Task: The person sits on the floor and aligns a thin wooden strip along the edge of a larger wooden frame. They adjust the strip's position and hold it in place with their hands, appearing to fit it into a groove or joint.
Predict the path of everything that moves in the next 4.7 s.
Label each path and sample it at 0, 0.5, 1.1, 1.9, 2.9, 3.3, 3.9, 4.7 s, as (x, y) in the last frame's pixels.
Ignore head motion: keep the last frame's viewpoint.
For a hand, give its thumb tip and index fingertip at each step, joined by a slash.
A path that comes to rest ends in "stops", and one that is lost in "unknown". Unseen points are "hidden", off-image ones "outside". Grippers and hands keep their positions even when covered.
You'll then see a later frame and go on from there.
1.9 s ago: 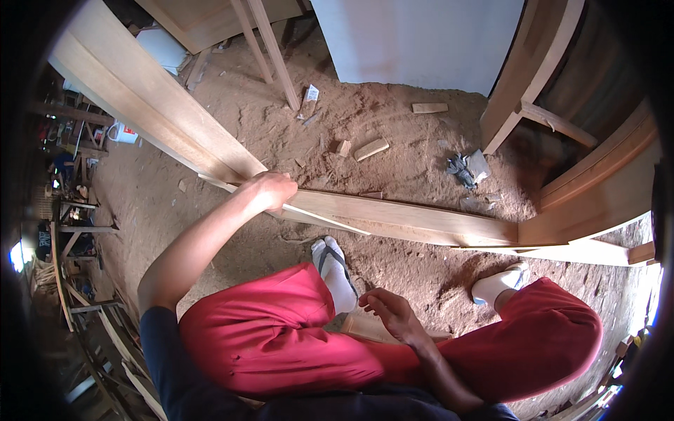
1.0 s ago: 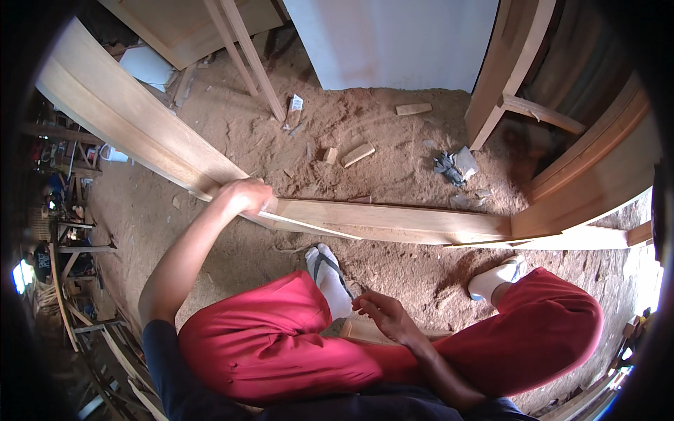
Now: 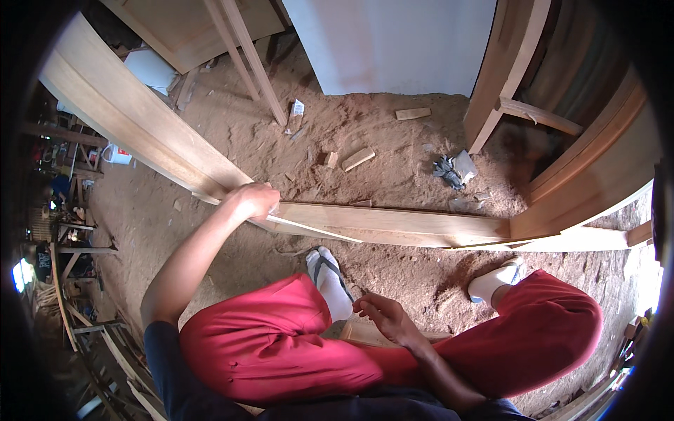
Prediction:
left hand: (258, 211)/(264, 211) (253, 214)/(260, 213) (251, 216)/(256, 215) (249, 215)/(254, 213) (270, 227)/(266, 222) (262, 228)/(265, 220) (270, 223)/(265, 220) (270, 223)/(269, 219)

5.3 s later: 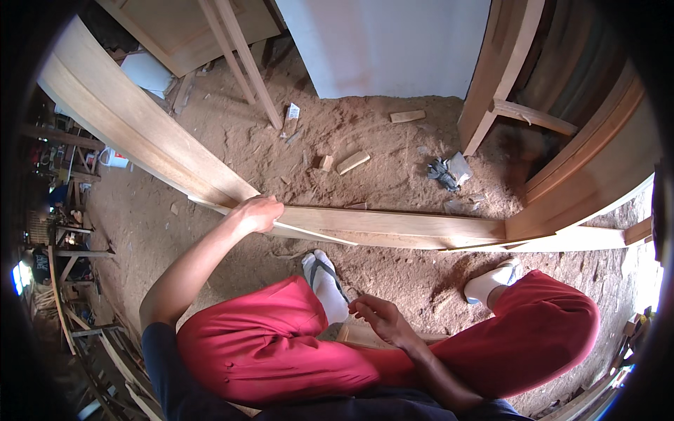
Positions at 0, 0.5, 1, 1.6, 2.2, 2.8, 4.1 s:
left hand: (268, 222)/(269, 220) (274, 223)/(272, 224) (284, 232)/(279, 227) (278, 231)/(273, 224) (252, 227)/(254, 214) (233, 211)/(238, 208) (241, 218)/(243, 213)

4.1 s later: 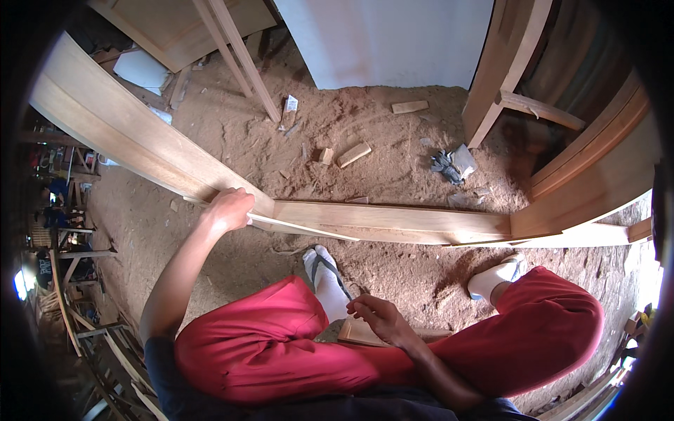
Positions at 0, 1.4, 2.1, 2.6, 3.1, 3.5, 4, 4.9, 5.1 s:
left hand: (241, 215)/(243, 210) (244, 218)/(246, 211) (243, 216)/(246, 207) (257, 216)/(254, 210) (263, 218)/(262, 214) (265, 216)/(264, 215) (270, 217)/(270, 215) (279, 220)/(279, 216) (282, 224)/(286, 220)

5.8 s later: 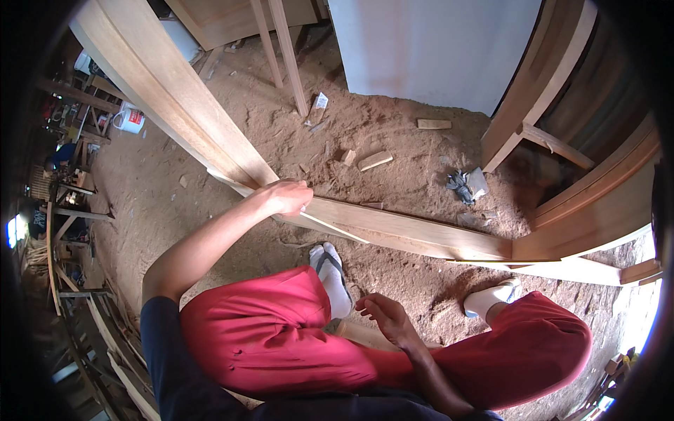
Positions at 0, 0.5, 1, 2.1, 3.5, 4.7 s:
left hand: (297, 208)/(294, 208) (301, 216)/(301, 214) (311, 221)/(309, 219) (309, 218)/(312, 218) (302, 216)/(302, 212) (363, 230)/(357, 220)

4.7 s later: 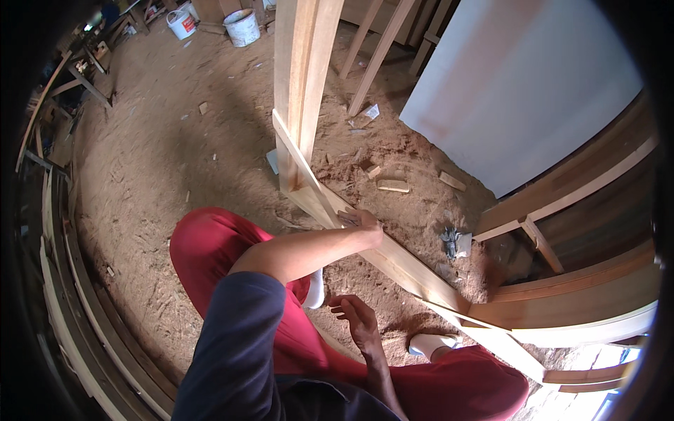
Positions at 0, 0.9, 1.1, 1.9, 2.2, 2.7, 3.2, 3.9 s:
small piece of brown sandpaper: (345, 216) hidden hidden hidden hidden (322, 222) (331, 222) hidden
left hand: (344, 235)/(342, 224) (348, 226)/(348, 222) (353, 222)/(349, 217) (329, 229)/(329, 225) (328, 226)/(329, 223) (333, 243)/(336, 235) (342, 238)/(342, 231) (340, 234)/(342, 231)

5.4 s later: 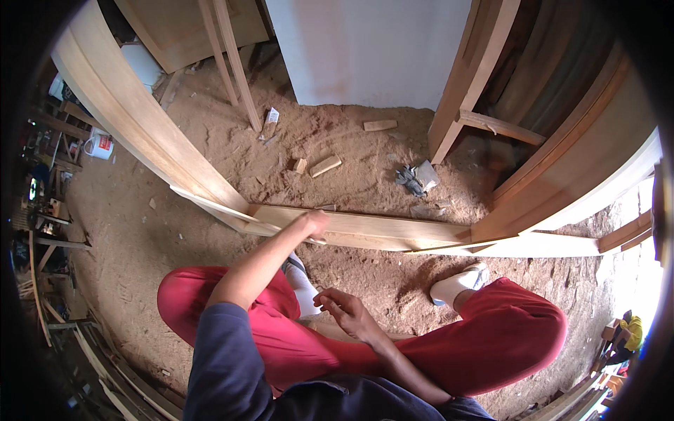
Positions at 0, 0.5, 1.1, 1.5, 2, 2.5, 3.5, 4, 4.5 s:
small piece of brown sandpaper: hidden hidden hidden hidden hidden (498, 229) (454, 240) (486, 238) (463, 234)
left hand: (312, 236)/(313, 232) (304, 236)/(306, 231) (303, 233)/(307, 230) (302, 235)/(305, 230) (347, 239)/(342, 232) (488, 240)/(494, 237) (446, 250)/(453, 247) (480, 254)/(488, 250) (458, 250)/(465, 246)
right hand: (324, 301)/(317, 301) (319, 301)/(313, 303) (317, 301)/(310, 299) (314, 300)/(309, 301) (311, 303)/(305, 302) (372, 320)/(359, 307) (369, 318)/(357, 307) (376, 314)/(364, 303) (368, 315)/(355, 303)

